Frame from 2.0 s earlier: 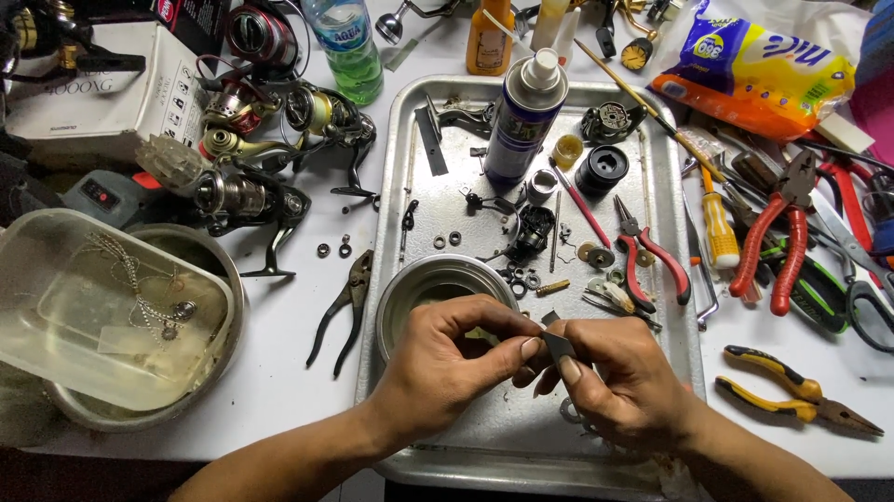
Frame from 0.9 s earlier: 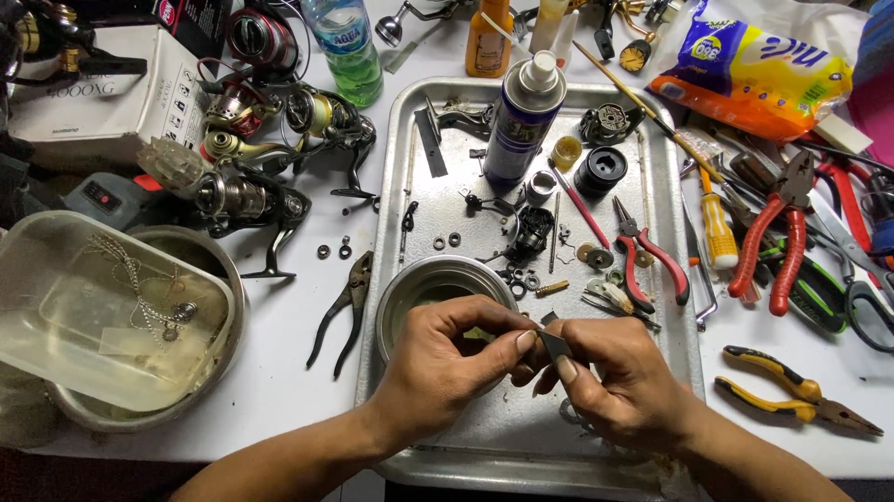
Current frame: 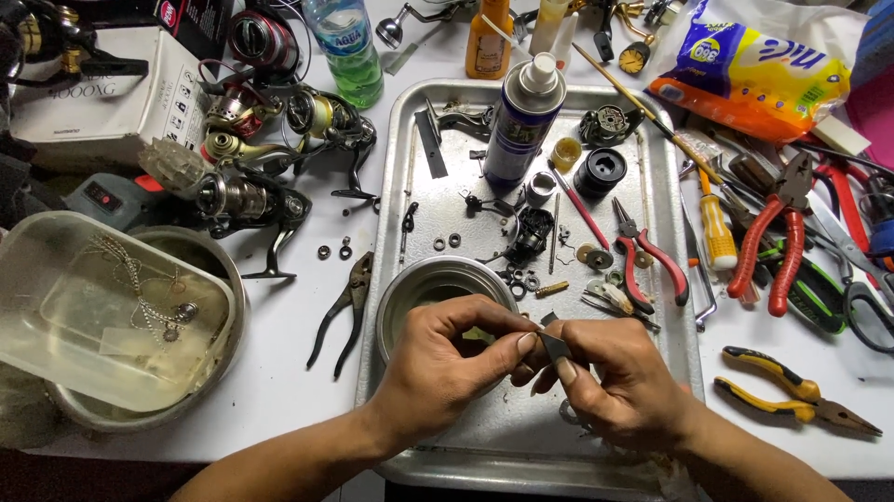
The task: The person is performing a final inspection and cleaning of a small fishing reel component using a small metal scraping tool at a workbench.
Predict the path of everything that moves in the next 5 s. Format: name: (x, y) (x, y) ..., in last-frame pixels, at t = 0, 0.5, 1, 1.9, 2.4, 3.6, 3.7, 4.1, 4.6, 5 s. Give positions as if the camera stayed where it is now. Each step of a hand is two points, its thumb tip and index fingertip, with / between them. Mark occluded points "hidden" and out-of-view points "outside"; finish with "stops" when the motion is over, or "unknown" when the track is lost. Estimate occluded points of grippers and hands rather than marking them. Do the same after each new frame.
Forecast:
right hand: (556, 361)/(536, 374) (555, 360)/(539, 372) (564, 363)/(553, 358) (573, 361)/(578, 371) (567, 359)/(551, 351) (564, 361)/(539, 348) stops

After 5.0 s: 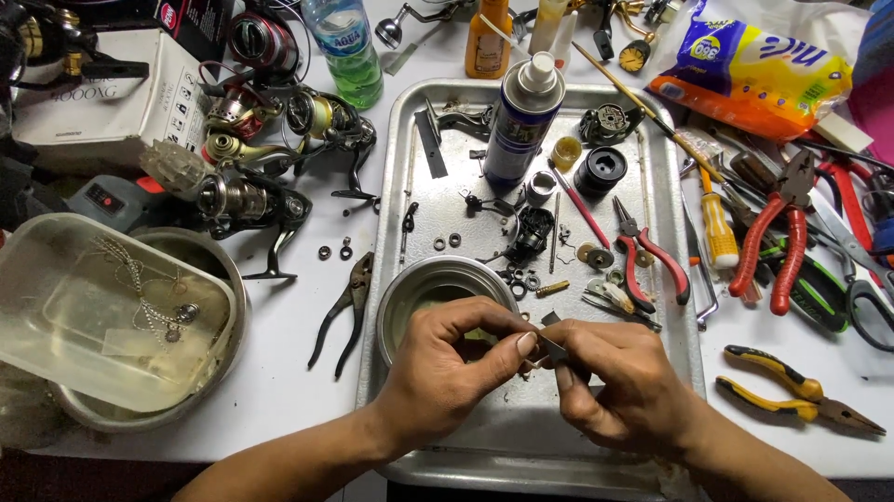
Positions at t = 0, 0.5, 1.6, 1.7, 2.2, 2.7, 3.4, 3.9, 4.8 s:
flat dark metal scraper blade: (553, 347) (583, 355) (562, 305) (562, 304) (570, 318) (548, 321) stops
tiny round reel component: (538, 332) (535, 327) (514, 305) (517, 309) (524, 315) stops
left hand: (537, 341)/(539, 340) (530, 335)/(532, 331) (506, 312)/(512, 308) (506, 316)/(516, 312) (514, 319)/(521, 315) (516, 320)/(523, 312) (519, 324)/(522, 310) stops
right hand: (566, 365)/(541, 352) (581, 340)/(553, 337) (585, 331)/(578, 292) (576, 326)/(578, 265) (574, 319)/(568, 320) (553, 343)/(557, 336) stops

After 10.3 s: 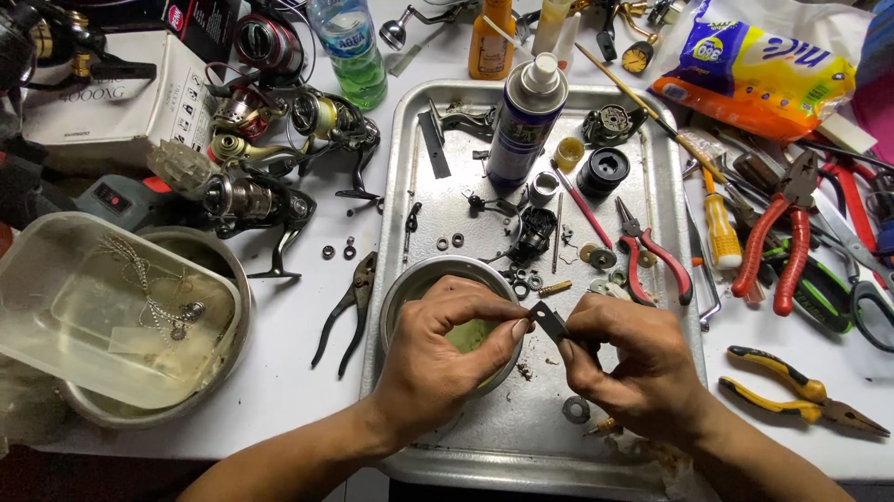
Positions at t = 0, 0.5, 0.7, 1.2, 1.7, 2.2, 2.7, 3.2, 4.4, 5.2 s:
flat dark metal scraper blade: (550, 323) (549, 324) (549, 324) (555, 322) (564, 331) stops
tiny round reel component: (531, 317) (531, 317) (531, 317) (532, 319) (542, 333) stops
right hand: (560, 343)/(563, 346) (556, 349)/(558, 348) (556, 347)/(557, 347) (564, 344)/(566, 344) (575, 347)/(576, 352) (575, 349)/(579, 356) (571, 353)/(581, 362) (572, 352)/(582, 359) (577, 351)/(587, 360) (580, 350)/(587, 357)

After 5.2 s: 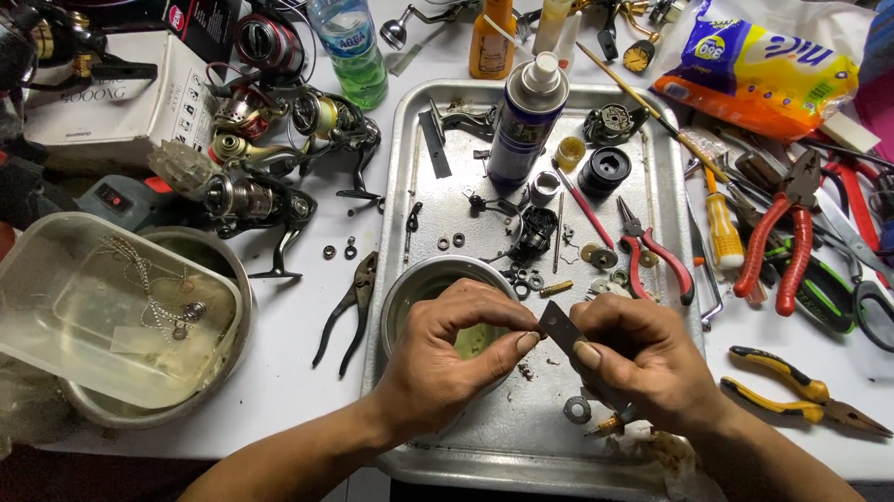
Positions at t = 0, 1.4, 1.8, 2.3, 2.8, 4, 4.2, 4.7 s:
flat dark metal scraper blade: (564, 333) (562, 337) (561, 336) (561, 336) (560, 336) (561, 338) (561, 338) (592, 339)
right hand: (581, 350)/(588, 356) (577, 351)/(584, 360) (577, 351)/(585, 357) (577, 352)/(584, 359) (578, 352)/(584, 359) (575, 351)/(585, 357) (575, 351)/(583, 357) (602, 343)/(600, 343)

